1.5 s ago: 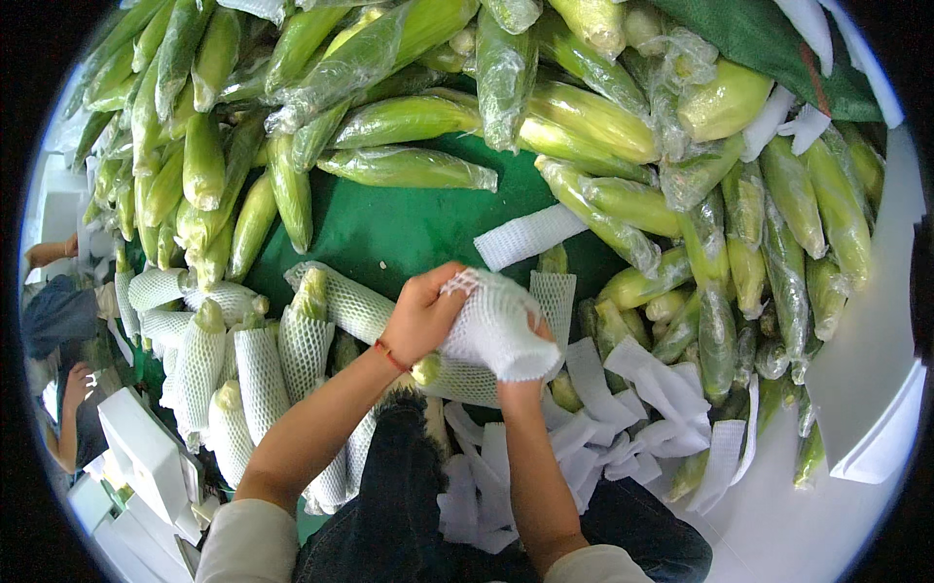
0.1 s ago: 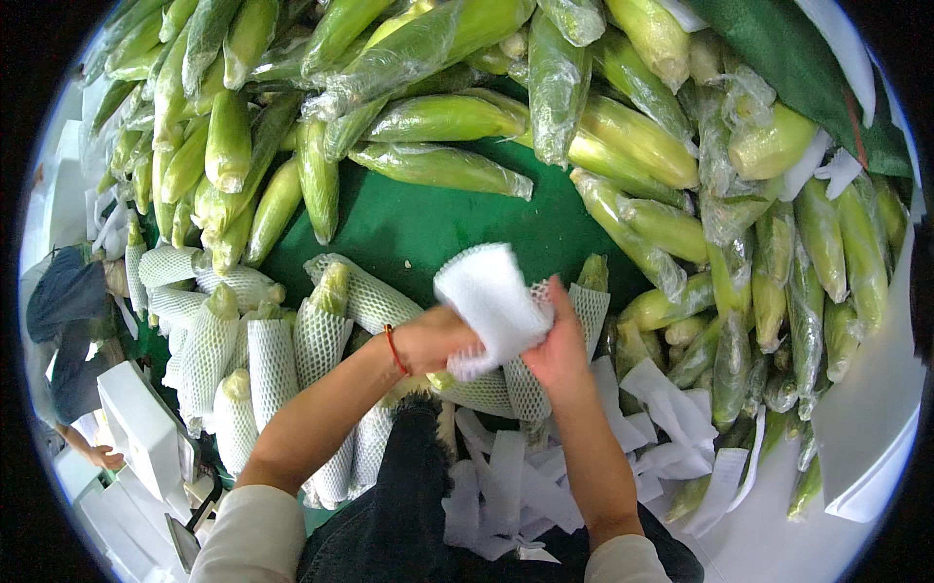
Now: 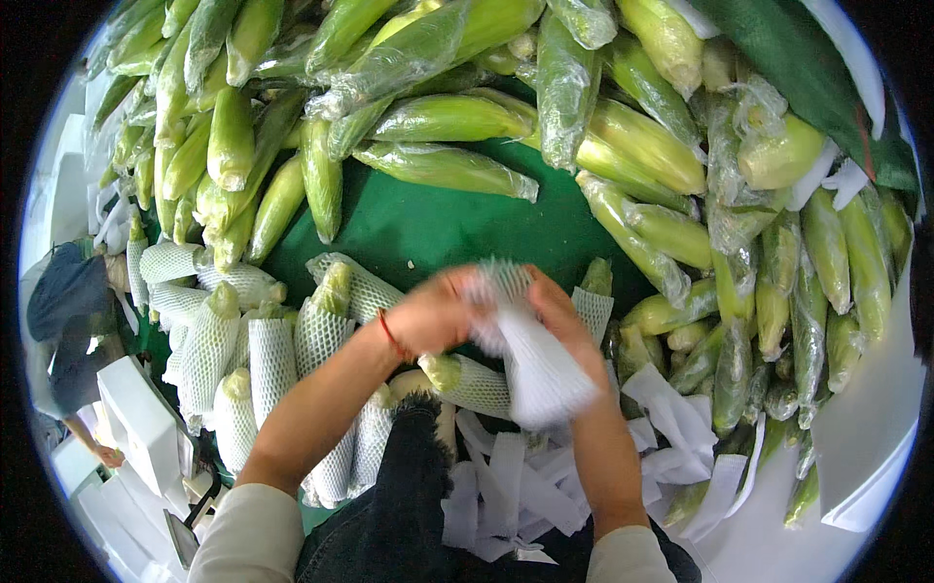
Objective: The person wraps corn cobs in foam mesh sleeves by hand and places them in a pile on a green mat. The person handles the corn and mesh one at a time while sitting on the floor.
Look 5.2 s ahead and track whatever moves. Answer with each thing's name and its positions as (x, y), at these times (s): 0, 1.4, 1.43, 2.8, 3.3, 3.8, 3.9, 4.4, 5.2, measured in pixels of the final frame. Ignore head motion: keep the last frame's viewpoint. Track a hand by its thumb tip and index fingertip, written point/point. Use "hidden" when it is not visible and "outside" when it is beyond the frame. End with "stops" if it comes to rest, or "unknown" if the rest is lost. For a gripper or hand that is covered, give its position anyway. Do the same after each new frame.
white foam mesh sleeve: (540, 386) (540, 386) (540, 386) (260, 498) hidden hidden hidden hidden hidden
corn cob in plastic film: (540, 386) (540, 386) (540, 386) (248, 485) hidden hidden hidden hidden hidden
white foam mesh sleeve: (528, 350) (477, 302) (480, 302) (324, 412) hidden hidden hidden hidden hidden
corn cob in plastic film: (445, 118) (477, 324) (482, 326) (243, 524) hidden hidden hidden hidden hidden
corn cob in foam mesh: (591, 310) (591, 310) (591, 310) (591, 310) (591, 310) (559, 332) (558, 351) (260, 427) hidden
corn cob in foam mesh: (473, 386) (473, 386) (473, 386) (473, 386) (473, 386) (469, 386) (494, 364) (212, 415) hidden
left hand: (477, 285)/(484, 264) (449, 269)/(459, 274) (452, 268)/(460, 273) (257, 382)/(305, 344) (156, 307)/(176, 299) (466, 387)/(473, 381) (500, 374)/(466, 363) (262, 450)/(201, 347) (149, 284)/(138, 281)
right hand: (509, 288)/(502, 276) (507, 277)/(498, 278) (508, 276)/(499, 277) (271, 417)/(276, 298) (513, 301)/(528, 265) (567, 336)/(604, 314) (550, 356)/(573, 330) (278, 453)/(268, 338) (574, 422)/(579, 410)

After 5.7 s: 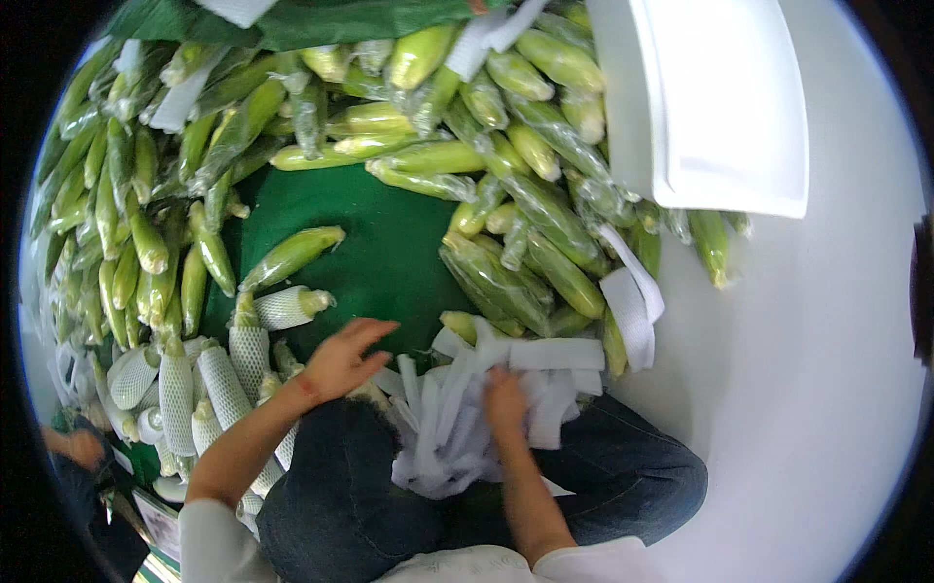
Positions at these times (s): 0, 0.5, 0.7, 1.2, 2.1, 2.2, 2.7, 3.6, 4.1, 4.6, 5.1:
bunch of white foam sleeves: (474, 408) (490, 436) (502, 417) (449, 460) (447, 450) (454, 436) stops
corn cob in plastic film: (474, 326) (474, 326) (474, 326) (474, 326) (401, 291) (393, 281) (393, 281) (393, 281) (393, 281) (395, 281) (403, 295)
white foam mesh sleeve: hidden hidden hidden hidden (481, 467) (510, 423) (428, 418) (422, 393) (431, 407) (423, 384) (408, 295)
left hand: (377, 360)/(385, 328) (464, 474)/(487, 463) (492, 451)/(502, 432) (437, 386)/(452, 379) (373, 274)/(394, 247) (406, 288)/(417, 260) (416, 367)/(414, 359) (405, 376)/(406, 366) (406, 382)/(406, 379) (393, 340)/(406, 303) (390, 256)/(398, 252)
right hand: (486, 381)/(494, 362) (458, 465)/(458, 442) (530, 341)/(547, 331) (437, 445)/(446, 442) (464, 431)/(464, 429) (507, 387)/(500, 386) (420, 376)/(423, 344) (415, 361)/(403, 355) (412, 367)/(406, 362) (426, 348)/(422, 339) (431, 273)/(426, 274)

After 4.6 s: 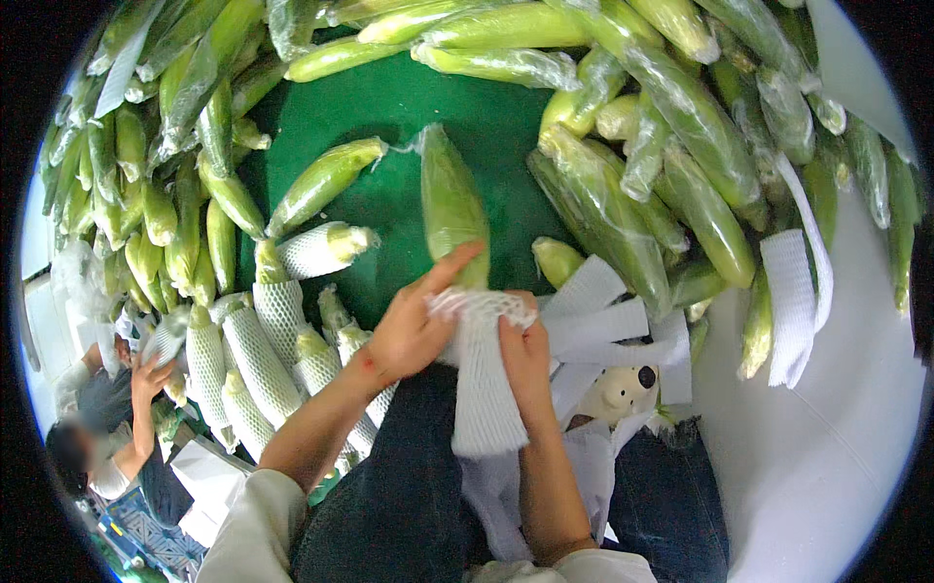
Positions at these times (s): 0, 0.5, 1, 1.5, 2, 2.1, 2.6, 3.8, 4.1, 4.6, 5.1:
corn cob in plastic film: (454, 211) (466, 233) (373, 308) (405, 256) stops
white foam mesh sleeve: (486, 372) (474, 236) (396, 289) (411, 253) stops
corn cob in plastic film: (559, 262) (559, 262) (559, 262) (559, 262) (559, 262) (559, 262) (610, 318) (508, 271) stops
white foam mesh sleeve: hidden hidden (588, 327) (556, 336) (500, 364) (463, 360) (575, 349) (485, 268) stops
corn cob in plastic film: (609, 211) (609, 211) (609, 211) (609, 211) (609, 211) (609, 211) (609, 211) (609, 211) (609, 211) (609, 211) (513, 340)
white foam mesh sleeve: hidden hidden hidden hidden hidden hidden hidden (585, 413) (601, 407) (638, 322) (535, 346)
left hand: (448, 304)/(469, 247) (443, 176)/(458, 168) (396, 250)/(402, 249) (576, 316)/(585, 301) (487, 341)/(494, 336) (461, 316)/(475, 304) (549, 308)/(573, 302) (595, 338)/(590, 327) (579, 307)/(573, 306) (597, 292)/(614, 265) (502, 327)/(517, 315)
right hand: (500, 312)/(496, 295) (509, 200)/(502, 201) (436, 261)/(446, 250) (571, 324)/(580, 312) (519, 314)/(501, 312) (484, 305)/(471, 298) (580, 334)/(594, 318) (620, 338)/(629, 326) (562, 355)/(560, 350) (649, 315)/(669, 293) (568, 334)/(568, 332)

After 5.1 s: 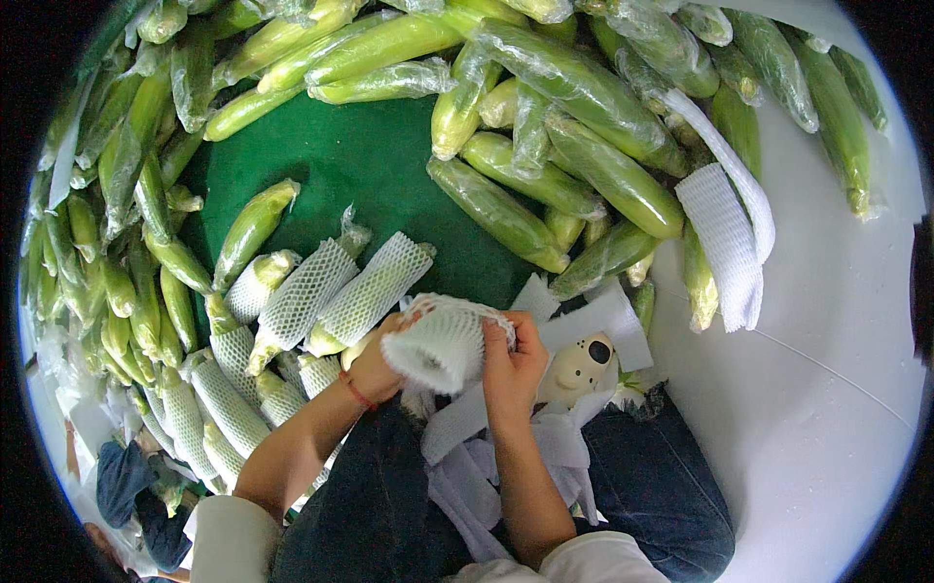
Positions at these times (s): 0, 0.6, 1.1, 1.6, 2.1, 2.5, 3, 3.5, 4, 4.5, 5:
corn cob in plastic film: (438, 343) (481, 400) (283, 392) (326, 323) stops
white foam mesh sleeve: (438, 343) (479, 385) (279, 409) (310, 348) stops
corn cob in plastic film: (496, 213) (496, 213) (496, 213) (496, 213) (496, 213) (481, 254) (474, 289) (491, 326) (244, 314) (265, 320) (265, 320)
white foam mesh sleeve: (591, 324) (591, 324) (555, 323) (495, 394) (515, 273) (454, 332) (477, 287) (492, 310) (238, 389) (258, 354) (258, 354)
white foam mesh sleeve: (724, 245) (724, 245) (724, 245) (724, 245) (724, 245) (724, 245) (724, 245) (724, 245) (689, 217) (543, 374) (611, 284)
left hand: (428, 333)/(442, 319) (469, 337)/(485, 326) (307, 364)/(306, 343) (488, 319)/(484, 309) (487, 275)/(492, 252) (459, 306)/(465, 257) (466, 259)/(475, 259) (450, 262)/(462, 259) (274, 337)/(273, 301) (525, 297)/(526, 288) (599, 271)/(608, 249)
right hand: (487, 326)/(488, 325) (497, 352)/(497, 344) (569, 311)/(606, 310) (489, 333)/(486, 299) (538, 279)/(547, 245) (499, 304)/(492, 282) (528, 270)/(514, 270) (485, 279)/(475, 273) (676, 260)/(691, 215) (538, 322)/(533, 290) (624, 294)/(635, 274)

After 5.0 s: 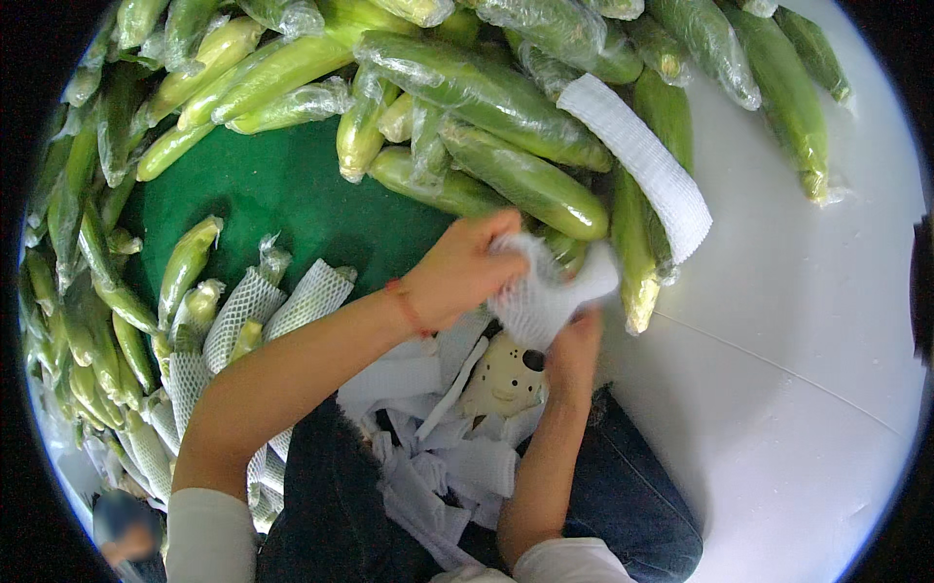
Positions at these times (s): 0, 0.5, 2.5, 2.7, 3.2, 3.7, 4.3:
corn cob in plastic film: (525, 179) (484, 256) hidden hidden hidden hidden hidden
white foam mesh sleeve: (547, 291) (488, 366) hidden hidden hidden hidden hidden
white foam mesh sleeve: (645, 160) (645, 160) (438, 406) (411, 408) (497, 411) (483, 394) (318, 421)
corn cob in plastic film: (555, 248) (555, 248) (555, 248) (555, 248) (555, 248) (473, 346) (309, 444)
left hand: (524, 284)/(534, 258) (478, 336)/(479, 245) (439, 317)/(432, 303) (458, 324)/(449, 318) (478, 369)/(484, 362) (477, 316)/(475, 299) (372, 323)/(391, 321)
right hand: (561, 302)/(573, 279) (539, 347)/(533, 327) (439, 329)/(440, 299) (465, 342)/(460, 330) (510, 337)/(490, 332) (513, 316)/(512, 311) (387, 355)/(386, 338)

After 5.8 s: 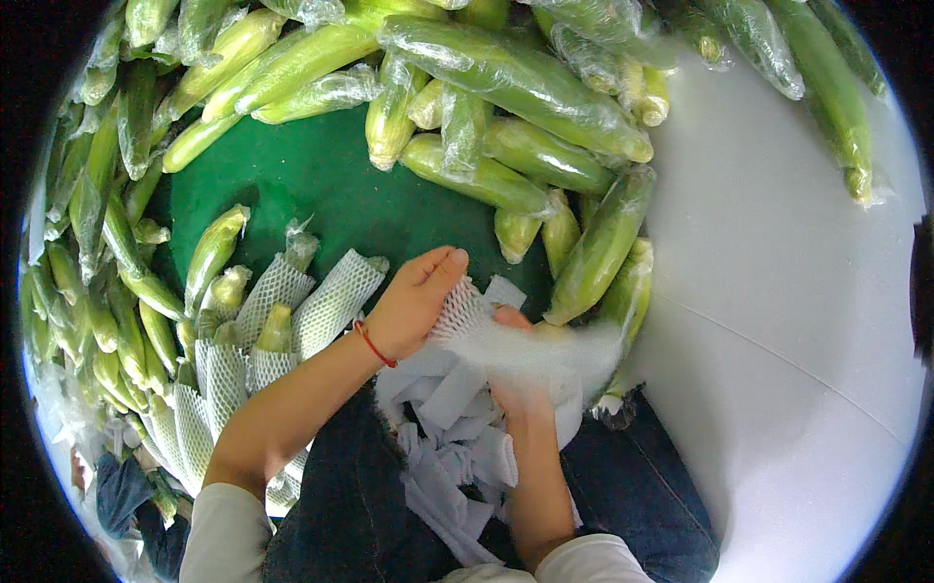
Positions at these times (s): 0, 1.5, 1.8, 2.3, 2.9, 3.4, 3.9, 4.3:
corn cob in plastic film: (477, 178) (205, 396) (204, 458) hidden hidden hidden hidden hidden
white foam mesh sleeve: (518, 338) (197, 405) (215, 479) hidden hidden hidden hidden hidden
white foam mesh sleeve: hidden (387, 355) (411, 358) (469, 402) (439, 391) (512, 348) (485, 302) (471, 352)
corn cob in plastic film: (517, 232) (517, 232) (517, 232) (517, 232) (517, 232) (517, 232) (517, 244) (479, 251)
left hand: (467, 287)/(475, 293) (230, 356)/(251, 341) (213, 470)/(207, 456) (470, 338)/(470, 310) (480, 312)/(469, 296) (479, 300)/(481, 291) (474, 267)/(496, 237) (450, 320)/(453, 324)
right hand: (507, 309)/(490, 307) (421, 358)/(408, 325) (455, 384)/(449, 368) (478, 364)/(490, 304) (489, 320)/(471, 301) (501, 317)/(499, 307) (521, 315)/(526, 296) (512, 343)/(505, 333)

